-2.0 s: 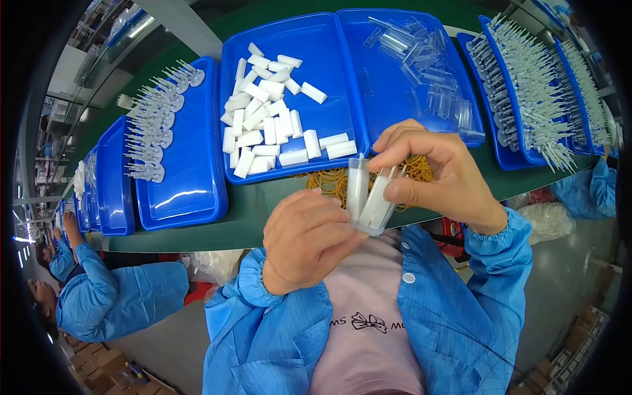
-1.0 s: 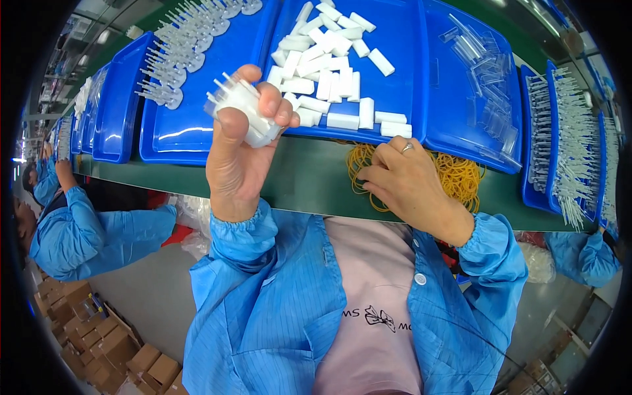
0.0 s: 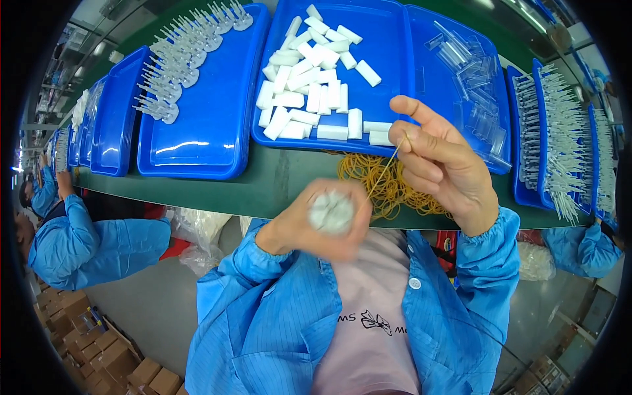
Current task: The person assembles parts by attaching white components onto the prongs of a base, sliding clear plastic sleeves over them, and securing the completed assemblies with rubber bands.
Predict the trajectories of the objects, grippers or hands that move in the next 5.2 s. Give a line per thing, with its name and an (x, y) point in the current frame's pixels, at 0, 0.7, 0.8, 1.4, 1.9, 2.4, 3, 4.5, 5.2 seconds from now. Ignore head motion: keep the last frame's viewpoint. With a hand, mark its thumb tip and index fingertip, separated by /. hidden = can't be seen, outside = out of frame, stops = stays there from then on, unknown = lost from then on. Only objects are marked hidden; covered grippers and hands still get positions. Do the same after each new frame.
assembled bundle of white parts on a pronged base: (332, 212) (349, 203) (379, 203) (360, 193) (318, 142) (358, 142) outside outside outside
yellow rubber band: (383, 171) (369, 204) (389, 199) (393, 207) hidden hidden hidden hidden hidden
round base with prongs: (162, 112) (162, 112) (162, 112) (162, 112) (162, 112) (162, 112) (162, 112) (250, 126) (341, 165)
left hand: (342, 261)/(352, 231) (369, 234)/(372, 210) (388, 220)/(383, 198) (376, 207)/(378, 186) (287, 120)/(323, 119) (326, 160)/(336, 88) (173, 130)/(171, 122) (252, 152)/(236, 136) (324, 174)/(325, 156)
right hand: (416, 129)/(394, 106) (378, 244)/(357, 231) (362, 250)/(336, 239) (362, 275)/(337, 280) (402, 239)/(394, 212) (366, 167)/(354, 111) outside (328, 19)/(326, 11) (431, 76)/(414, 89)

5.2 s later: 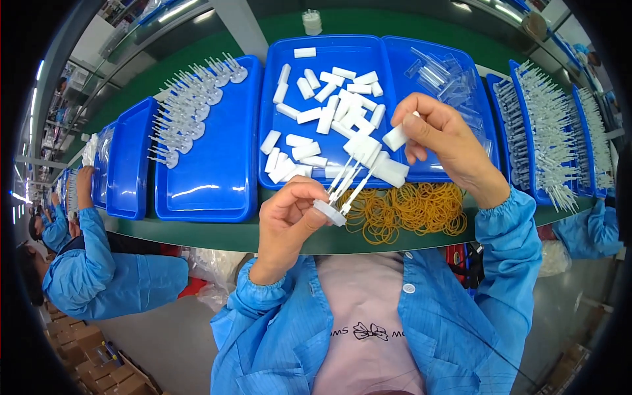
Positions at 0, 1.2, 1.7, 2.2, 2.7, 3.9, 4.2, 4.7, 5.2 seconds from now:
round base with prongs: (335, 203) (310, 183) (283, 181) (327, 199) (329, 197) (272, 179) (277, 181) (302, 193) (314, 196)
white wedge-shaped component: (398, 136) (317, 164) (291, 163) (338, 185) (342, 188) (283, 166) (289, 168) (319, 187) (326, 189)
white wedge-shaped component: hidden hidden hidden (351, 135) (345, 155) (276, 164) (283, 166) (310, 181) hidden
white wedge-shaped component: hidden hidden hidden hidden hidden (316, 165) (321, 141) (335, 128) (321, 161)
left hand: (324, 212)/(324, 196) (305, 197)/(294, 179) (276, 193)/(265, 176) (321, 213)/(315, 192) (317, 207)/(322, 192) (266, 191)/(255, 176) (272, 194)/(263, 178) (290, 203)/(289, 190) (303, 208)/(306, 196)
right hand: (403, 114)/(392, 127) (365, 159)/(354, 139) (337, 167)/(326, 146) (344, 114)/(337, 105) (338, 135)/(331, 124) (327, 164)/(323, 158) (339, 142)/(335, 136) (348, 128)/(351, 120) (336, 153)/(330, 148)

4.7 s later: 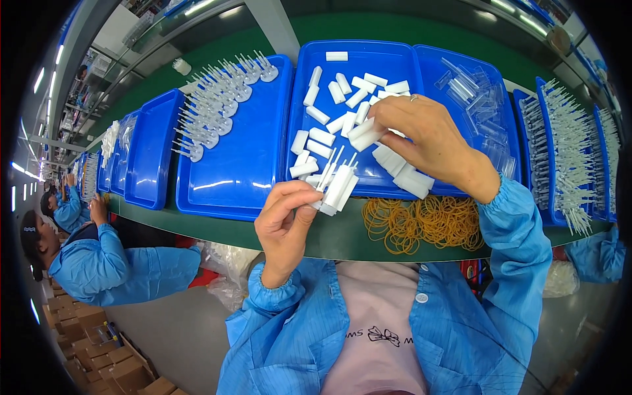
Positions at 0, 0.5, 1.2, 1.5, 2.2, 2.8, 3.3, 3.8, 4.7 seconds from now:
round base with prongs: (329, 197) (341, 201) (326, 189) (285, 184) (326, 191) (331, 193) (326, 190) (320, 185) (323, 192)
white wedge-shaped component: (366, 134) (351, 168) (332, 176) (288, 171) hidden hidden hidden hidden hidden
white wedge-shaped component: hidden hidden hidden hidden (330, 130) (337, 137) (333, 176) (310, 169) (309, 175)
left hand: (317, 207)/(316, 193) (329, 212)/(334, 201) (315, 201)/(310, 183) (280, 198)/(272, 183) (317, 204)/(318, 187) (322, 204)/(325, 190) (319, 196)/(310, 177) (309, 195)/(307, 180) (312, 203)/(312, 191)
right hand: (379, 135)/(383, 128) (368, 160)/(361, 155) (343, 149)/(339, 136) (322, 147)/(317, 141) (329, 113)/(323, 118) (331, 117)/(334, 119) (329, 160)/(333, 160) (335, 135)/(335, 126) (339, 125)/(330, 119)

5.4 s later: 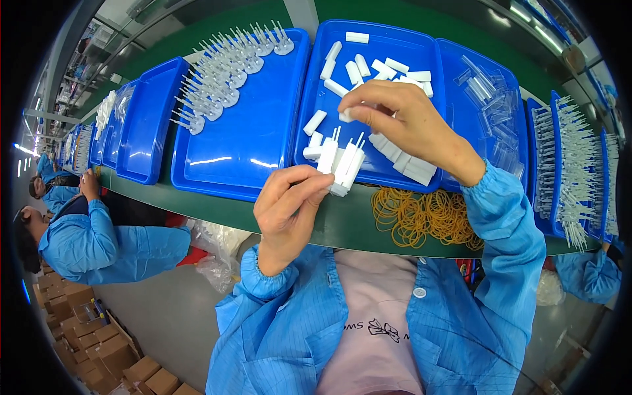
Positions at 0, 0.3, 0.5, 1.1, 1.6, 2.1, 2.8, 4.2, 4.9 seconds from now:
round base with prongs: (339, 178) (338, 178) (323, 171) (320, 173) (344, 186) (362, 200) (369, 207) (375, 200) (383, 190)
white wedge-shaped component: (327, 157) (326, 157) (312, 151) (307, 155) (334, 166) (353, 181) (355, 190) hidden hidden
white wedge-shaped component: (348, 115) (367, 134) (354, 153) (354, 153) hidden hidden hidden hidden hidden
white wedge-shaped component: hidden hidden hidden (355, 130) (357, 130) (380, 161) (370, 192) hidden hidden
left hand: (323, 188)/(326, 175) (323, 188)/(325, 175) (311, 182)/(312, 169) (306, 184)/(307, 172) (328, 198)/(334, 186) (339, 220)/(356, 208) (345, 233)/(367, 222) (356, 193)/(348, 149) (349, 163)/(370, 152)
right hand: (353, 113)/(345, 112) (358, 99)/(351, 87) (367, 135)/(360, 117) (362, 134)/(356, 124) (356, 117)/(353, 120) (378, 144)/(383, 161) (376, 169)/(389, 178) (369, 176)/(373, 169) (390, 216)/(377, 150)

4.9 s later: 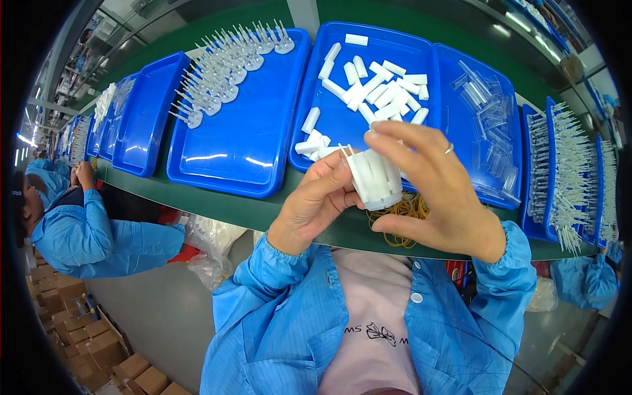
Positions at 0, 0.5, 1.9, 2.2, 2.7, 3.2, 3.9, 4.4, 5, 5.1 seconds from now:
round base with prongs: (376, 186) (403, 188) (405, 186) (392, 169) (401, 180) (414, 200) (424, 219) (420, 223) (434, 227) (434, 226)
clear plastic sleeve: hidden hidden hidden hidden (465, 104) (458, 140) (462, 176) (454, 198) (442, 229) (445, 228)
left hand: (343, 159)/(365, 149) (360, 148)/(387, 151) (387, 207)/(399, 194) (377, 188)/(381, 176) (384, 198)/(391, 187) (389, 217)/(397, 206) (393, 237)/(407, 228) (388, 243)/(408, 231) (407, 243)/(424, 224) (409, 240)/(420, 217)
right hand: (383, 212)/(372, 143) (397, 218)/(392, 152) (419, 219)/(429, 132) (450, 123)/(453, 96) (456, 121)/(460, 88) (467, 149)/(459, 110) (471, 181)/(457, 146) (467, 194)/(453, 161) (452, 227)/(457, 206) (455, 224)/(461, 204)

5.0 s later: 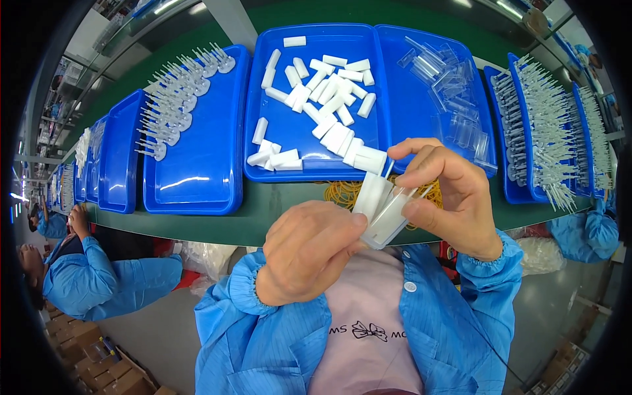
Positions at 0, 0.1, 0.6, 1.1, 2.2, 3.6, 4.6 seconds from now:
round base with prongs: (379, 217) (379, 216) (370, 203) (375, 199) (389, 208) (393, 213) (387, 214)
clear plastic sleeve: (389, 218) (392, 216) (380, 203) (386, 201) (401, 210) hidden hidden
clear plastic sleeve: hidden hidden hidden (419, 130) (405, 160) (403, 215) (396, 219)
left hand: (360, 238)/(361, 217) (361, 234)/(356, 210) (350, 213)/(348, 199) (354, 214)/(357, 203) (358, 230)/(369, 217) (373, 231)/(389, 229) (365, 225)/(364, 203)
right hand: (401, 214)/(401, 191) (404, 210)/(405, 188) (421, 149)/(420, 125) (428, 127)/(421, 102) (418, 159)/(408, 131) (417, 203)/(416, 191) (420, 209)/(418, 190)

